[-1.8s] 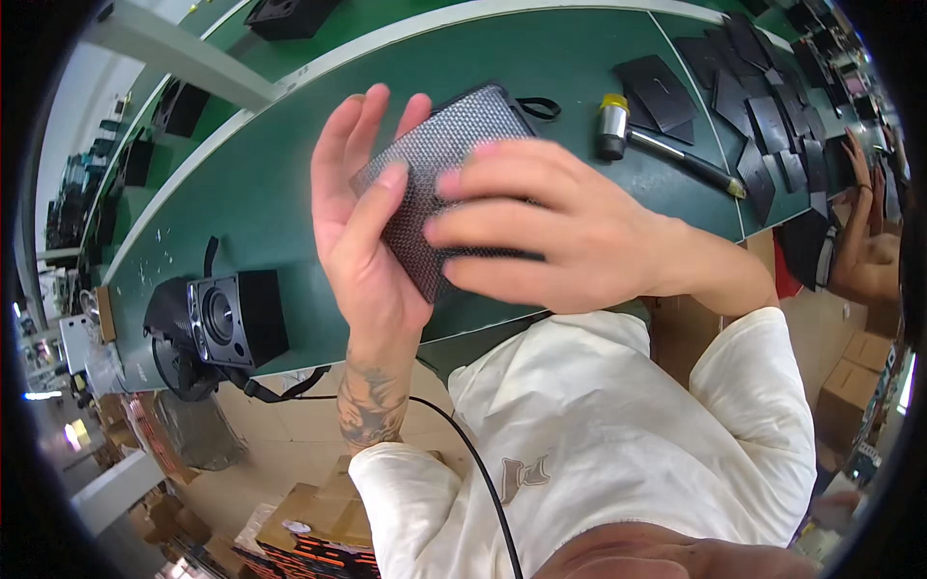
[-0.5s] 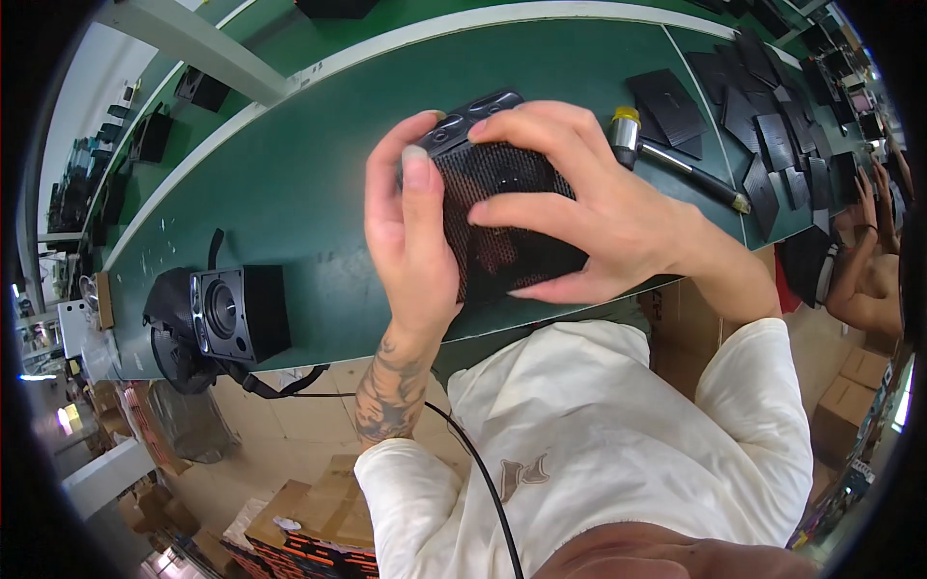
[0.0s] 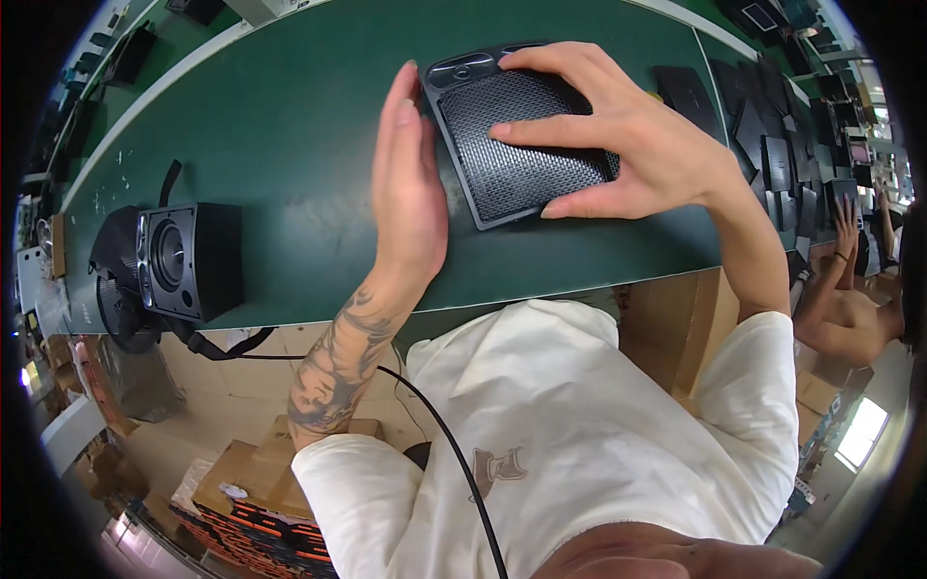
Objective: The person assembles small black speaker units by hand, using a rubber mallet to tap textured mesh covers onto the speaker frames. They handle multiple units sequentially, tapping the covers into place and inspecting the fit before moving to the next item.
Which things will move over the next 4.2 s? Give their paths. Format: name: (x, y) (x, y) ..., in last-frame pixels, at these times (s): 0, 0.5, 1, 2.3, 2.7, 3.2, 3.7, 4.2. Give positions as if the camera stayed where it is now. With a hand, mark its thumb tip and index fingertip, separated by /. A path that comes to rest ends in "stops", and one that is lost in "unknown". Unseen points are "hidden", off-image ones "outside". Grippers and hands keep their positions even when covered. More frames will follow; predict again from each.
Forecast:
black speaker unit: (507, 138) (513, 137) (524, 137) (512, 112) (499, 107) (503, 58) (503, 66) (512, 72)
black mesh speaker cover: (519, 148) (524, 148) (532, 148) (524, 120) (511, 105) (524, 93) (513, 83) (511, 98)
left hand: (398, 103)/(414, 69) (411, 97)/(437, 63) (445, 75)/(459, 57) (474, 97)/(425, 63) (406, 101)/(371, 72) (483, 120)/(357, 15) (479, 70)/outside (477, 98)/(420, 5)
right hand: (559, 200)/(507, 136) (563, 209)/(504, 139) (558, 209)/(504, 128) (555, 175)/(550, 41) (558, 124)/(564, 40) (554, 125)/(593, 26) (551, 81)/(570, 4) (551, 106)/(568, 9)

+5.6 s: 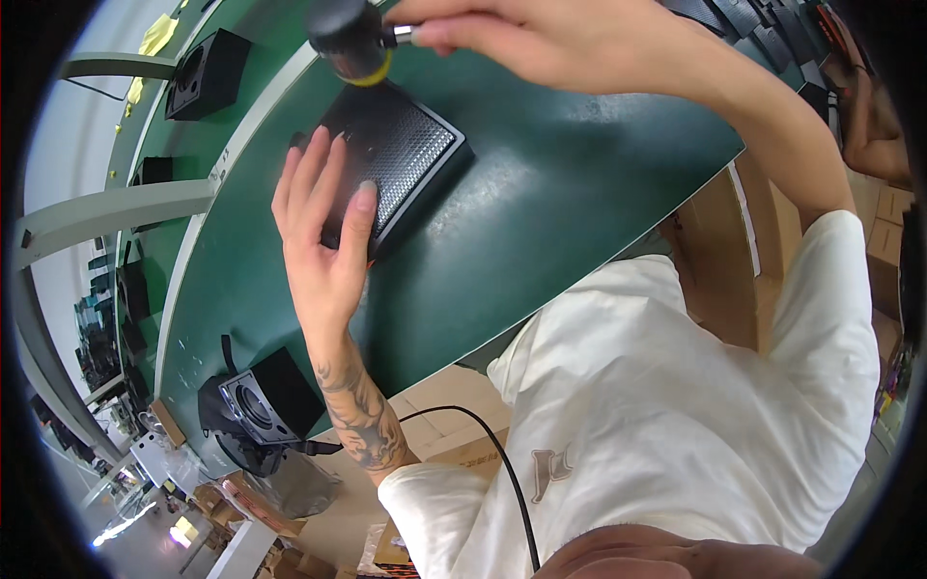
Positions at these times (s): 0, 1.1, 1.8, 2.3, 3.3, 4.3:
black speaker unit: (384, 166) (379, 176) (380, 178) (379, 170) (390, 156) outside
black mesh speaker cover: (391, 152) (383, 175) (391, 152) (394, 149) (396, 146) hidden
yellow and black rubber mallet: (406, 35) (476, 126) (429, 172) (359, 128) (510, 60) (514, 55)
left hand: (373, 191)/(344, 144) (363, 192)/(352, 147) (336, 172)/(322, 123) (324, 182)/(262, 149) (433, 228)/(338, 116) (331, 191)/(387, 146)
right hand: (456, 49)/(442, 43) (504, 153)/(443, 123) (448, 177)/(404, 165) (377, 136)/(358, 118) (496, 64)/(472, 38) outside

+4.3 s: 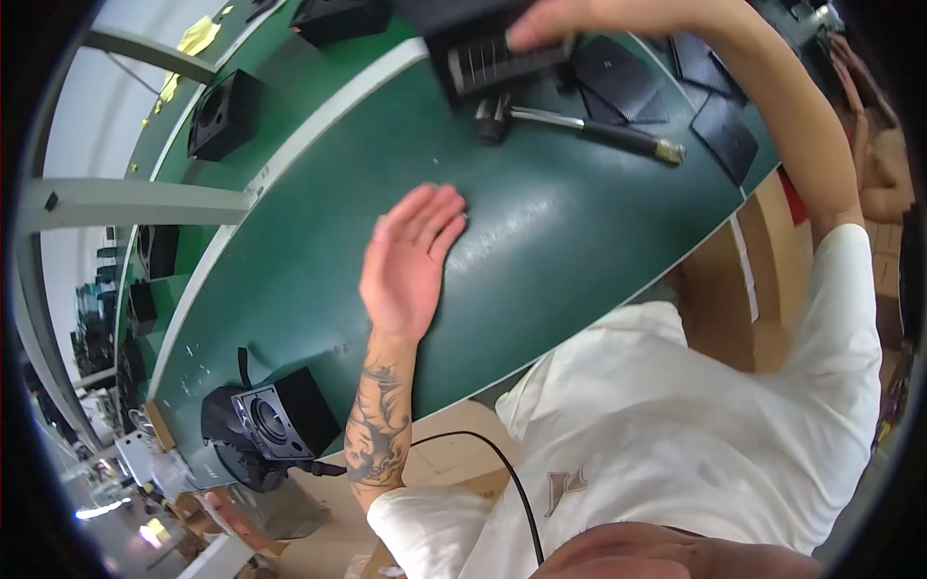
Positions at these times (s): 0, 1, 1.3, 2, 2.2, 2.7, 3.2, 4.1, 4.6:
black speaker unit: (485, 41) outside outside outside hidden hidden hidden hidden hidden
black speaker unit: (340, 17) (331, 53) (326, 206) (446, 271) (490, 254) (492, 254) (487, 266) (498, 263) (502, 264)
black mesh speaker cover: (724, 138) (724, 138) (724, 138) (717, 129) (693, 203) (495, 275) stops
left hand: (374, 230)/(424, 193) (389, 220)/(359, 176) (264, 261)/(257, 214) (389, 243)/(391, 212) (393, 224)/(400, 184) (385, 229)/(406, 183) (379, 249)/(407, 193) (398, 244)/(411, 195) (411, 235)/(403, 194)
right hand: (512, 48)/outside (348, 75)/(319, 11) (382, 295)/(323, 188) (710, 173)/(723, 101) (709, 281)/(673, 154) (548, 305)/(465, 268) (543, 304)/(457, 273) (521, 303)/(449, 276) (529, 308)/(460, 284)

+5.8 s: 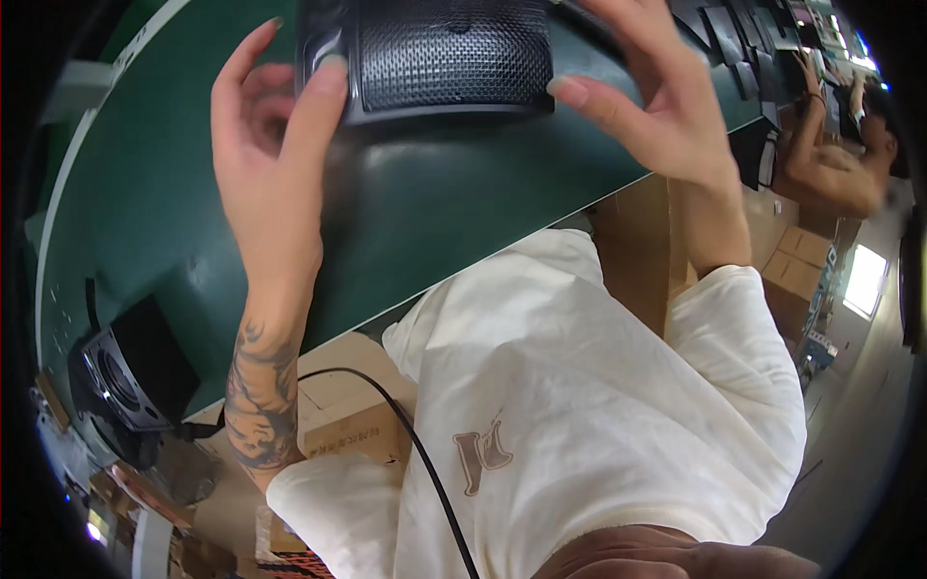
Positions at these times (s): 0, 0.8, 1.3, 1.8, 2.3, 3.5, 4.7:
black speaker unit: (427, 55) (424, 46) (451, 31) (439, 35) (428, 49) (332, 127) (360, 104)
black mesh speaker cover: (453, 51) (447, 38) (492, 81) (482, 53) hidden (343, 107) (371, 77)
yellow and black rubber mallet: outside outside outside outside outside outside (471, 123)
left hand: (342, 73)/(277, 30) (375, 118)/(270, 31) (426, 121)/(227, 10) (420, 86)/outside (387, 93)/(280, 3) (248, 67)/(251, 42) (268, 54)/(273, 27)
right hand: (556, 95)/outside (532, 111)/outside (519, 86)/outside (508, 57)/outside (499, 43)/outside (622, 37)/outside (569, 133)/(478, 104)

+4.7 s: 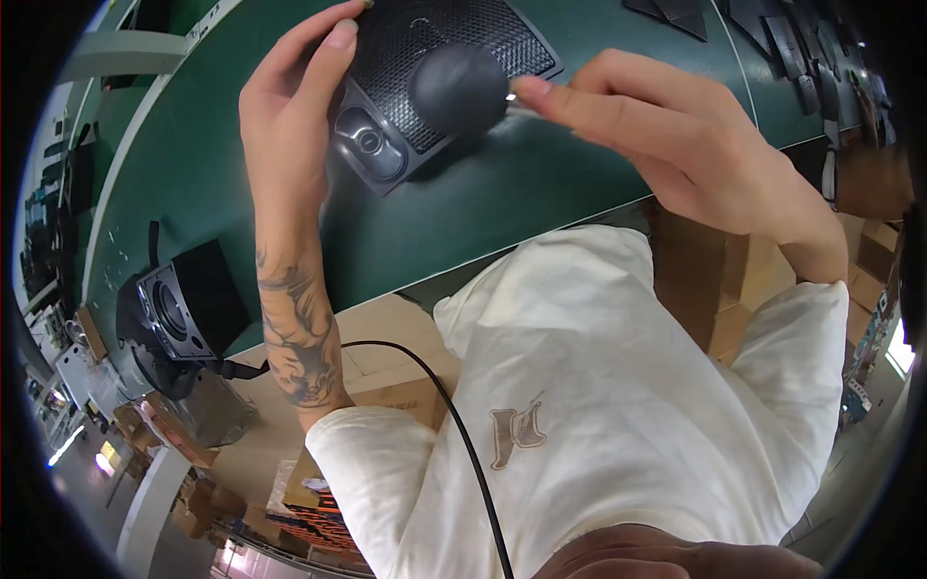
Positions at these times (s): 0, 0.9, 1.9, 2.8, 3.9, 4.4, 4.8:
black speaker unit: (432, 84) (448, 75) (437, 76) (480, 56) outside outside outside
black mesh speaker cover: (442, 61) (465, 58) (443, 61) (487, 59) hidden hidden hidden
yellow and black rubber mallet: (529, 104) (489, 10) outside (651, 47) (658, 73) stops
left hand: (347, 35)/(350, 12) (338, 50)/(337, 27) (333, 33)/(346, 6) (473, 145)/outside (253, 124)/(268, 49) (372, 102)/(386, 81) (371, 102)/(388, 80)
right hand: (620, 120)/(532, 87) (613, 36)/outside outside (664, 71)/(646, 28) unknown

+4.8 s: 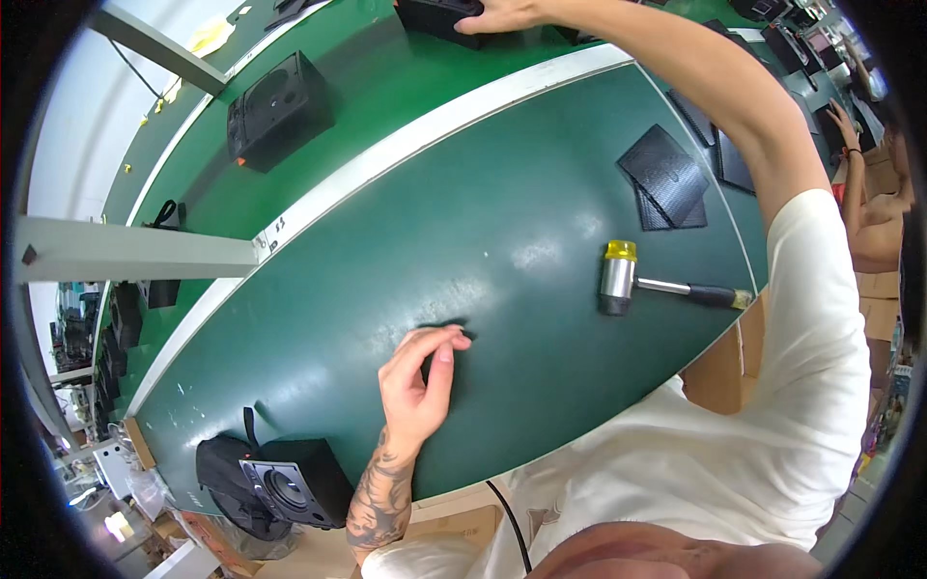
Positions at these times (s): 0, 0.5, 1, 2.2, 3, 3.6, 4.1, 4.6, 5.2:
black speaker unit: (439, 19) (446, 286) (486, 315) hidden hidden (525, 351) (527, 357) (522, 353) (532, 352)
black mesh speaker cover: (663, 171) (663, 171) (663, 171) (534, 367) (527, 380) (534, 327) (540, 322) (541, 324) (551, 324)
left hand: (445, 345)/(456, 327) (366, 376)/(346, 300) (453, 349)/(392, 296) (437, 341)/(483, 301) (416, 379)/(454, 328) (440, 353)/(470, 376) (486, 363)/(487, 379) (489, 361)/(491, 385) (487, 369)/(483, 391)
right hand: (464, 30)/outside (474, 392)/(438, 351) (580, 423)/(566, 366) (570, 389)/(538, 362) (540, 371)/(518, 371) (577, 397)/(509, 364) (569, 394)/(507, 369) (569, 402)/(497, 375) (558, 368)/(505, 351)

